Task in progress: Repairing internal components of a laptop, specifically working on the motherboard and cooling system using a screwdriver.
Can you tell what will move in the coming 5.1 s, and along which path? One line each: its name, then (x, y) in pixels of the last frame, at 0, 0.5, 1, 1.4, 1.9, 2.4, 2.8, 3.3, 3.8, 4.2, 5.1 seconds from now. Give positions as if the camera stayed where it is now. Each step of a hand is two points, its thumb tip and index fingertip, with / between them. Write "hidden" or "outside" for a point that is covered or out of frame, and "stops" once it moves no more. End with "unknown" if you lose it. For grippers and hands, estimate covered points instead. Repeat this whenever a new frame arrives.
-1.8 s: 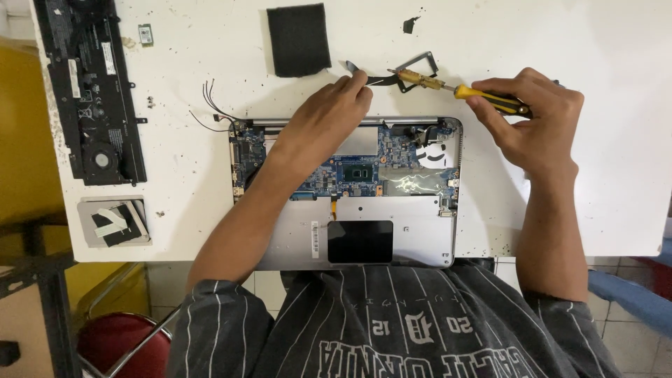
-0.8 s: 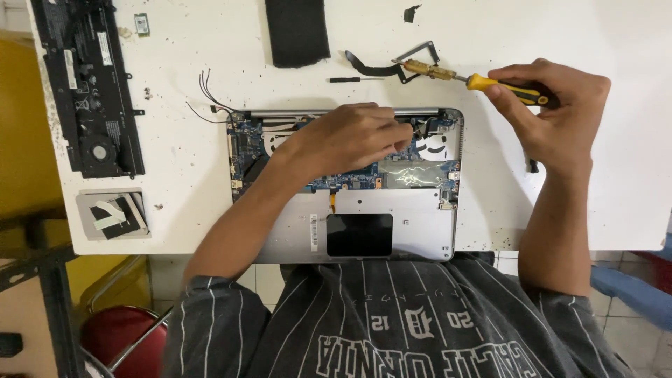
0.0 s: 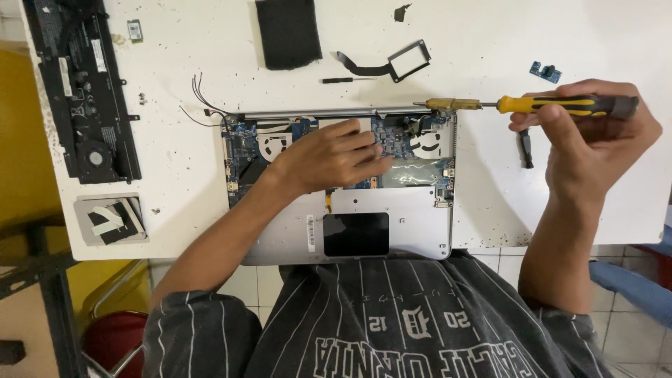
yellow and black screwdriver: (514, 105) (467, 127) (437, 142) (427, 142) (407, 156) (384, 158) (372, 157) (366, 161) hidden hidden (425, 98)
left hand: (380, 149)/(378, 160) (374, 157)/(371, 163) (350, 147)/(364, 151) (343, 151)/(362, 152) (340, 156)/(362, 152) (343, 153)/(360, 152) (343, 148)/(356, 153) (349, 156)/(358, 154) (346, 153)/(356, 152) (351, 154)/(357, 152) (345, 151)/(336, 134)
right hand: (542, 100)/(557, 91) (492, 126)/(509, 105) (444, 149)/(464, 118) (435, 148)/(452, 121) (418, 176)/(419, 147) (419, 164)/(407, 155) (435, 167)/(379, 152) (423, 158)/(401, 163) (436, 164)/(368, 161) (424, 163)/(393, 169) (437, 114)/(428, 86)

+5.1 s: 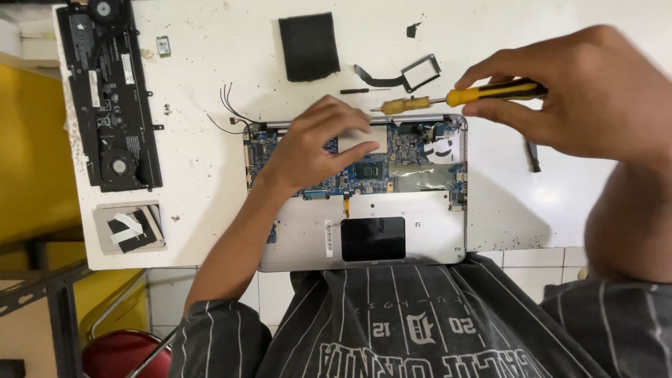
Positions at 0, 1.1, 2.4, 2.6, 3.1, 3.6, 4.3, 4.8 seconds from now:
yellow and black screwdriver: (458, 98) (438, 119) (428, 121) (429, 120) (450, 114) stops
left hand: (377, 150)/(369, 134) (392, 129)/(403, 109) (385, 121)/(386, 120) (388, 122)/(385, 120) (376, 101)/(379, 90) stops
right hand: (469, 112)/(460, 87) (440, 119)/(444, 114) (433, 123)/(437, 118) (436, 119)/(442, 116) (453, 115)/(463, 111) (457, 117)/(468, 112) stops

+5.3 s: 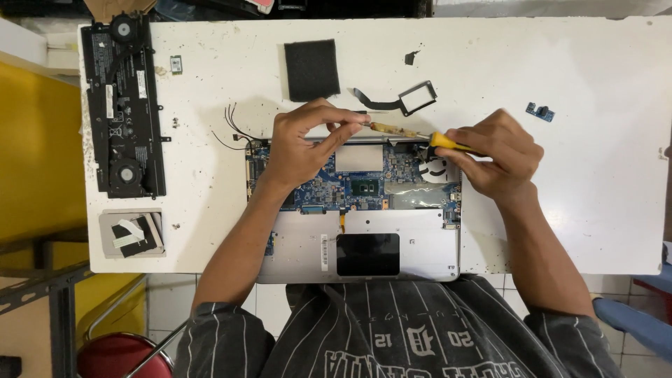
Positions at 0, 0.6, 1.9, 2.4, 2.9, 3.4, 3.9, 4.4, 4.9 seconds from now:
yellow and black screwdriver: (438, 140) (506, 138) (547, 191) (528, 188) (512, 194) (512, 185) (524, 186) (550, 183) (556, 186)
left hand: (361, 127)/(366, 118) (417, 161)/(422, 155) (436, 193)/(456, 186) (431, 197)/(456, 183) (439, 195)/(460, 182) (437, 200)/(460, 184) (437, 200)/(458, 183) (449, 190)/(461, 167) (441, 175)/(454, 160)
right hand: (438, 146)/(445, 138) (552, 128)/(568, 116) (528, 182)/(620, 178) (510, 183)/(581, 180) (519, 211)/(513, 189) (506, 197)/(547, 169) (530, 193)/(568, 197) (569, 185)/(652, 180) (586, 187)/outside

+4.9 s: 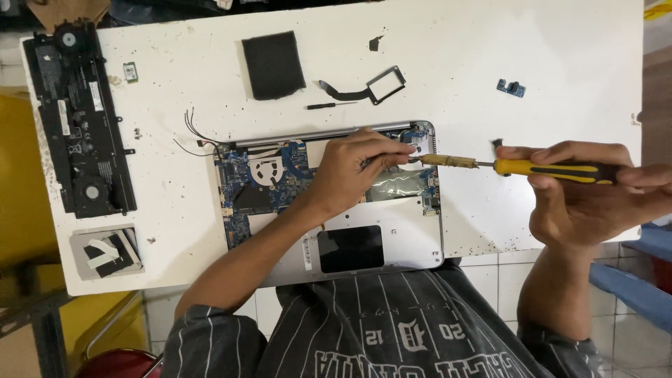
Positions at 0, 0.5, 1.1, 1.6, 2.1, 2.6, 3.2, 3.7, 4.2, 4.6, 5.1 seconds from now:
yellow and black screwdriver: (509, 167) (507, 167) (496, 167) (514, 168) (496, 173) (487, 168) (477, 171) (467, 173) stops
left hand: (403, 163)/(413, 147) (399, 164)/(417, 145) (396, 164)/(412, 149) (409, 181)/(423, 158) (411, 192)/(424, 173) (409, 191)/(425, 172) (413, 200)/(425, 174) (411, 202)/(422, 175) stops
right hand: (539, 165)/(628, 170) (542, 170)/(642, 177) (519, 163)/(596, 178) (536, 163)/(600, 164) (499, 171)/(568, 158) (489, 175)/(548, 161) (475, 185)/(514, 168) (473, 185)/(509, 173) (477, 188)/(492, 176) (503, 181)/(487, 177) (504, 184)/(488, 177)

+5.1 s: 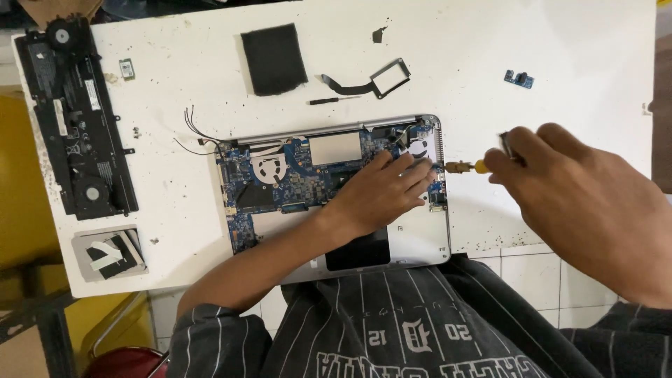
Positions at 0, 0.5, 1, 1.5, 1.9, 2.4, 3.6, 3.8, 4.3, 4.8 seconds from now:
yellow and black screwdriver: (481, 167) (479, 169) (477, 175) (473, 151) (389, 113) (394, 112) (400, 119) (402, 120) (426, 111) (435, 106)
left hand: (418, 200)/(432, 173) (412, 201)/(430, 176) (397, 181)/(402, 175) (382, 169)/(388, 138) (344, 126)/(347, 105) (349, 123)/(357, 105) (361, 119)/(362, 119) (362, 121)/(363, 114) (354, 111)/(352, 108) (350, 111)/(346, 103)
right hand: (522, 180)/(505, 173) (538, 182)/(499, 166) (514, 184)/(511, 182) (495, 161)/(489, 130) (396, 118)/(396, 98) (403, 113)/(404, 99) (417, 127)/(413, 107) (420, 127)/(414, 107) (449, 119)/(441, 98) (459, 117)/(450, 98)

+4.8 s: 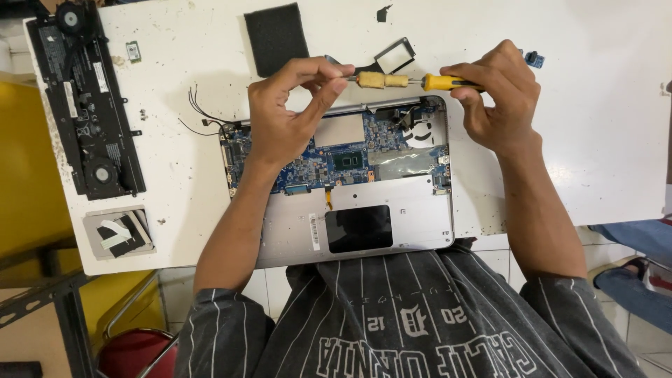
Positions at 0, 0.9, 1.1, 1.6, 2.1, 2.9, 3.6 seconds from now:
yellow and black screwdriver: (432, 82) (427, 84) (426, 85) (422, 87) (423, 91) (422, 98) (425, 99)
left hand: (343, 84)/(339, 76) (337, 92)/(337, 81) (336, 96)/(336, 85) (331, 93)/(328, 82) (329, 98)/(329, 86) (333, 105)/(330, 89) (341, 106)/(337, 92)
right hand: (455, 91)/(447, 73) (449, 92)/(445, 72) (445, 95)/(441, 74) (441, 99)/(439, 76) (437, 102)/(444, 79) (434, 110)/(436, 86) (432, 113)/(441, 85)

